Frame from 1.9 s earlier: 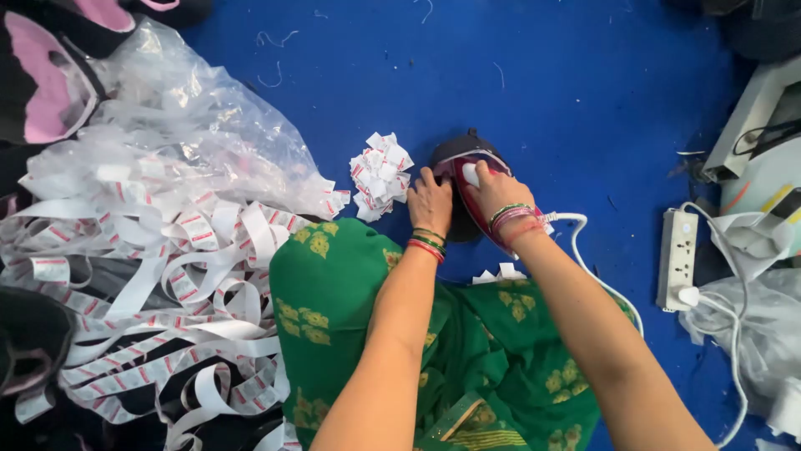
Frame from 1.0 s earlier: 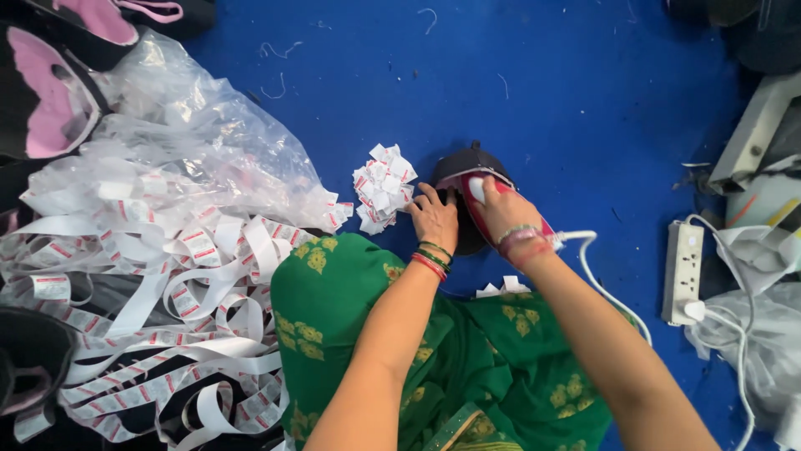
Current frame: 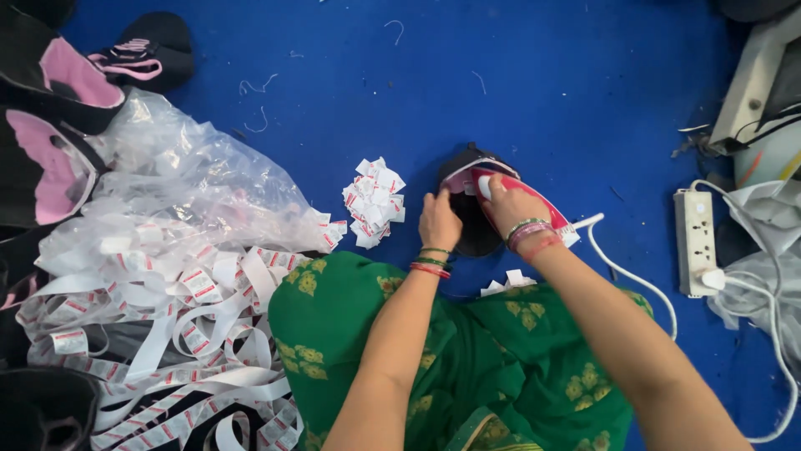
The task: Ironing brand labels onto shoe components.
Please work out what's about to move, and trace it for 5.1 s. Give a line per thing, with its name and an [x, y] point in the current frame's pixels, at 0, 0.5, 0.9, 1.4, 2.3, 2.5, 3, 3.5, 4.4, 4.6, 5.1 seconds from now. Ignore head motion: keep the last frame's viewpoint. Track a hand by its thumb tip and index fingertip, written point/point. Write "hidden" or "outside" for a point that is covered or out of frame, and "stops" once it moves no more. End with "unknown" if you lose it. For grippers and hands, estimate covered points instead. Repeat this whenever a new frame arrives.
red and white electric iron: [523, 210] [497, 221] [502, 229] [535, 233] [509, 213] [527, 234] [518, 225] [546, 222] [615, 184] [624, 192] [701, 209]
left hand: [449, 211]/[447, 190] [446, 215]/[452, 195] [448, 217]/[449, 199] [446, 220]/[449, 194] [448, 215]/[452, 196] [444, 215]/[451, 194] [446, 216]/[451, 197] [443, 217]/[449, 193] [441, 200]/[443, 178] [448, 175]/[453, 165] [721, 99]/[758, 81]
right hand: [485, 203]/[499, 176] [476, 197]/[489, 179] [475, 217]/[483, 195] [495, 235]/[496, 207] [483, 201]/[496, 185] [490, 218]/[496, 194] [485, 212]/[492, 189] [492, 215]/[502, 192] [631, 175]/[616, 186] [647, 181]/[625, 192] [665, 197]/[676, 189]

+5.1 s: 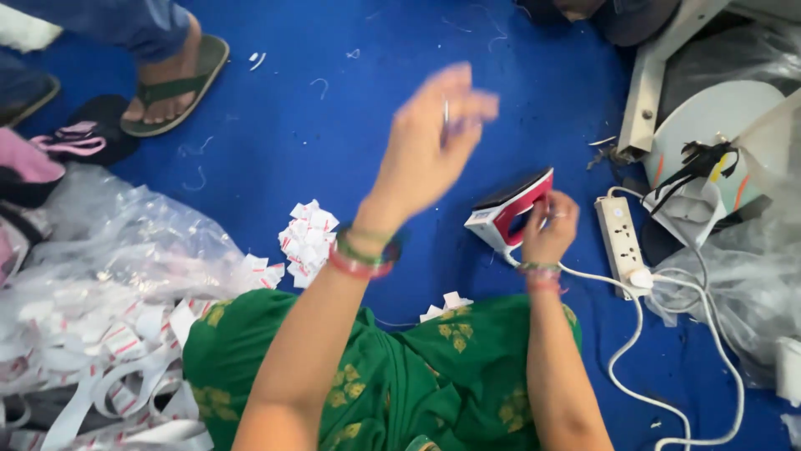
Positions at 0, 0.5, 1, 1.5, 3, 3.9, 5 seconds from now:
red and white electric iron: [513, 213] [496, 223] stops
black shoe upper with pink lining: hidden hidden outside outside [333, 202] [360, 234] [384, 228]
left hand: [471, 124]/[487, 106] [269, 379]/[280, 353] outside outside [370, 242]/[385, 226] [335, 257]/[338, 243] [287, 248]/[292, 241]
right hand: [538, 203]/[544, 194] [379, 362]/[365, 355] [376, 361]/[358, 364] [377, 339]/[361, 340] [381, 344]/[378, 333] [395, 315]/[394, 312] [423, 267]/[430, 248]

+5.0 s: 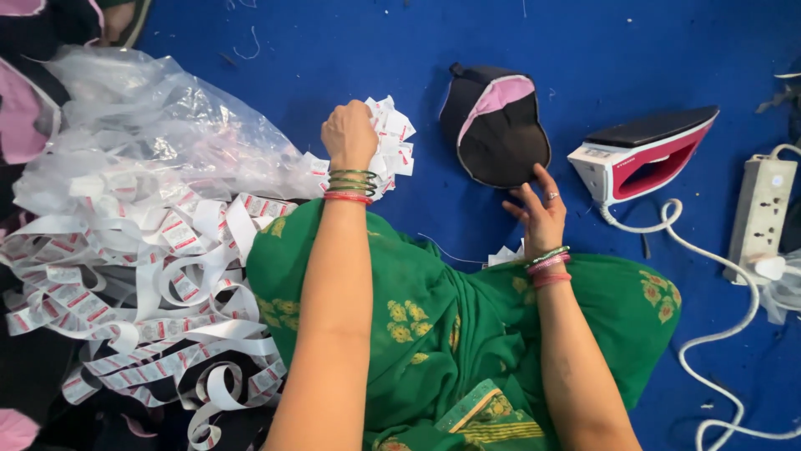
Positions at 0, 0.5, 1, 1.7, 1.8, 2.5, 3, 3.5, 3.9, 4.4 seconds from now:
black shoe upper with pink lining: [497, 128] [487, 145] [487, 145] [480, 156] [479, 156] [479, 159] [482, 158] [480, 159] stops
small white brand label: hidden hidden [488, 159] [502, 193] [505, 199] [462, 148] [477, 146] [471, 145] stops
left hand: [365, 124]/[372, 116] [391, 104]/[386, 105] [482, 164]/[498, 127] [489, 193]/[504, 187] [498, 198]/[506, 186] [454, 142]/[458, 140] [471, 137]/[473, 136] [457, 152]/[466, 135] [455, 180]/[463, 145] [455, 180]/[458, 144]
right hand: [526, 187]/[538, 165] [477, 233]/[473, 229] [494, 204]/[491, 192] [458, 222]/[460, 213] [460, 224]/[463, 211] [459, 220]/[481, 147] [461, 216]/[487, 148] [463, 217]/[477, 147] [462, 215]/[476, 148] [466, 211]/[474, 141]

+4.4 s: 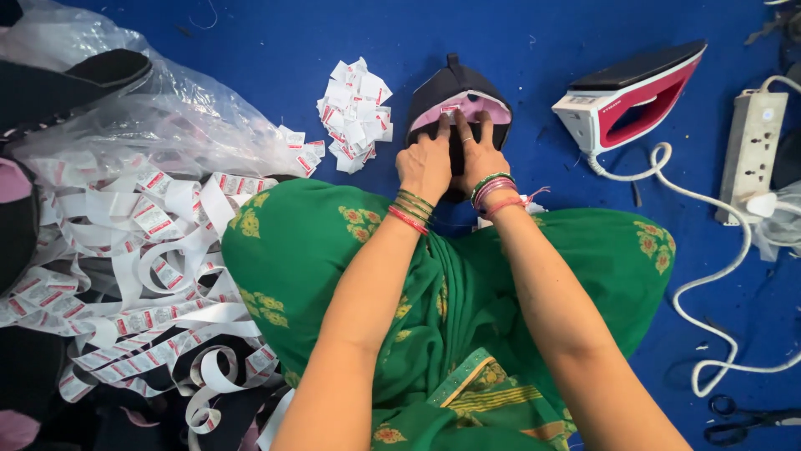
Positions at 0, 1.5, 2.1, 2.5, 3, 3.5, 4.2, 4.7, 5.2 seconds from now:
red and white electric iron: [628, 101] [628, 101] [628, 101] [628, 101] [628, 101] [629, 83] [522, 164] [530, 157] [533, 167]
black shoe upper with pink lining: [459, 123] [458, 124] [458, 125] [458, 123] [458, 131] [457, 134] [456, 136] [460, 135] [463, 145]
left hand: [440, 151]/[441, 113] [438, 166]/[443, 116] [438, 164]/[443, 115] [439, 168]/[443, 115] [435, 172]/[442, 114] [436, 170]/[440, 115] [445, 166]/[447, 114] [446, 173]/[446, 115] [458, 178]/[445, 123]
right hand: [454, 184]/[458, 108] [446, 183]/[456, 108] [446, 185]/[456, 107] [452, 186]/[459, 109] [663, 116]/[683, 114] [653, 88]/[680, 80] [481, 153]/[487, 112] [472, 152]/[480, 119] [471, 159]/[480, 125]

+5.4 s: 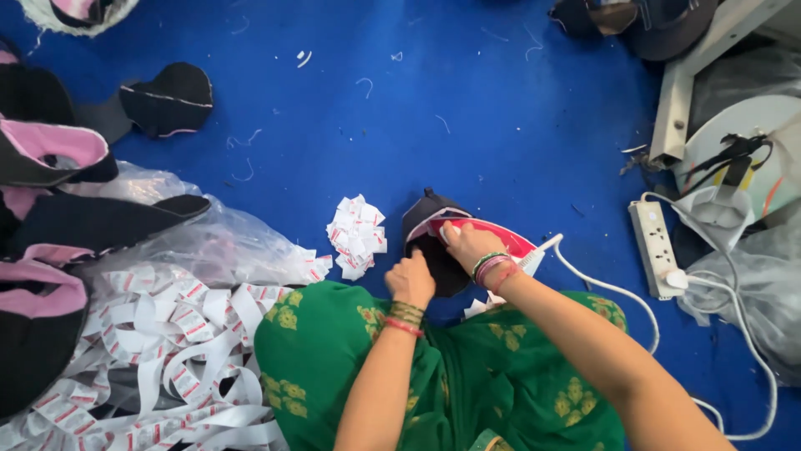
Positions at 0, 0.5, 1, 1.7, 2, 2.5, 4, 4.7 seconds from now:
red and white electric iron: [491, 246] [474, 238] [474, 246] [488, 236] [494, 234] [500, 238] [491, 242] [474, 247]
left hand: [427, 275]/[417, 248] [419, 254]/[411, 235] [421, 254]/[413, 234] [426, 248]/[425, 222] [425, 253]/[420, 220] [431, 252]/[423, 226] [419, 249]/[416, 227] [421, 253]/[418, 224]
right hand: [450, 251]/[452, 225] [448, 229]/[453, 209] [440, 240]/[442, 216] [446, 235]/[449, 215] [456, 228]/[460, 215] [459, 229]/[466, 218] [452, 233]/[455, 218] [445, 236]/[450, 220]

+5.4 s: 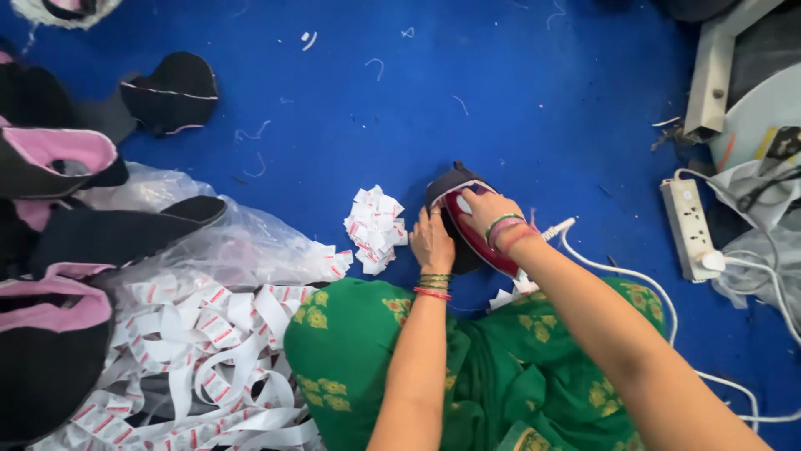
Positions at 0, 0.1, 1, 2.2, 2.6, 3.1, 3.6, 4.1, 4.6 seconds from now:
red and white electric iron: [486, 229] [486, 230] [511, 222] [547, 175] [574, 193] stops
black shoe upper with pink lining: [456, 219] [455, 222] [459, 218] [460, 212] [481, 229] outside hidden hidden hidden
small white brand label: hidden hidden hidden [449, 197] [466, 211] hidden hidden hidden hidden
black shoe upper with pink lining: [119, 236] [119, 236] [119, 236] [119, 236] [119, 236] [119, 236] [119, 236] [497, 220] [478, 243]
left hand: [439, 230]/[435, 204] [442, 234]/[438, 203] [435, 229]/[443, 205] [442, 209]/[441, 199] [434, 207]/[446, 190] [388, 203]/[383, 185] [115, 225]/outside [440, 199]/[438, 152] [462, 212]/[469, 189]
right hand: [461, 215]/[466, 196] [462, 218]/[462, 194] [475, 220]/[476, 197] [567, 171]/[585, 165] [499, 244]/[507, 225] [607, 116]/[598, 98] [502, 301]/[486, 298] [587, 260]/[523, 253] [506, 272]/[505, 240]

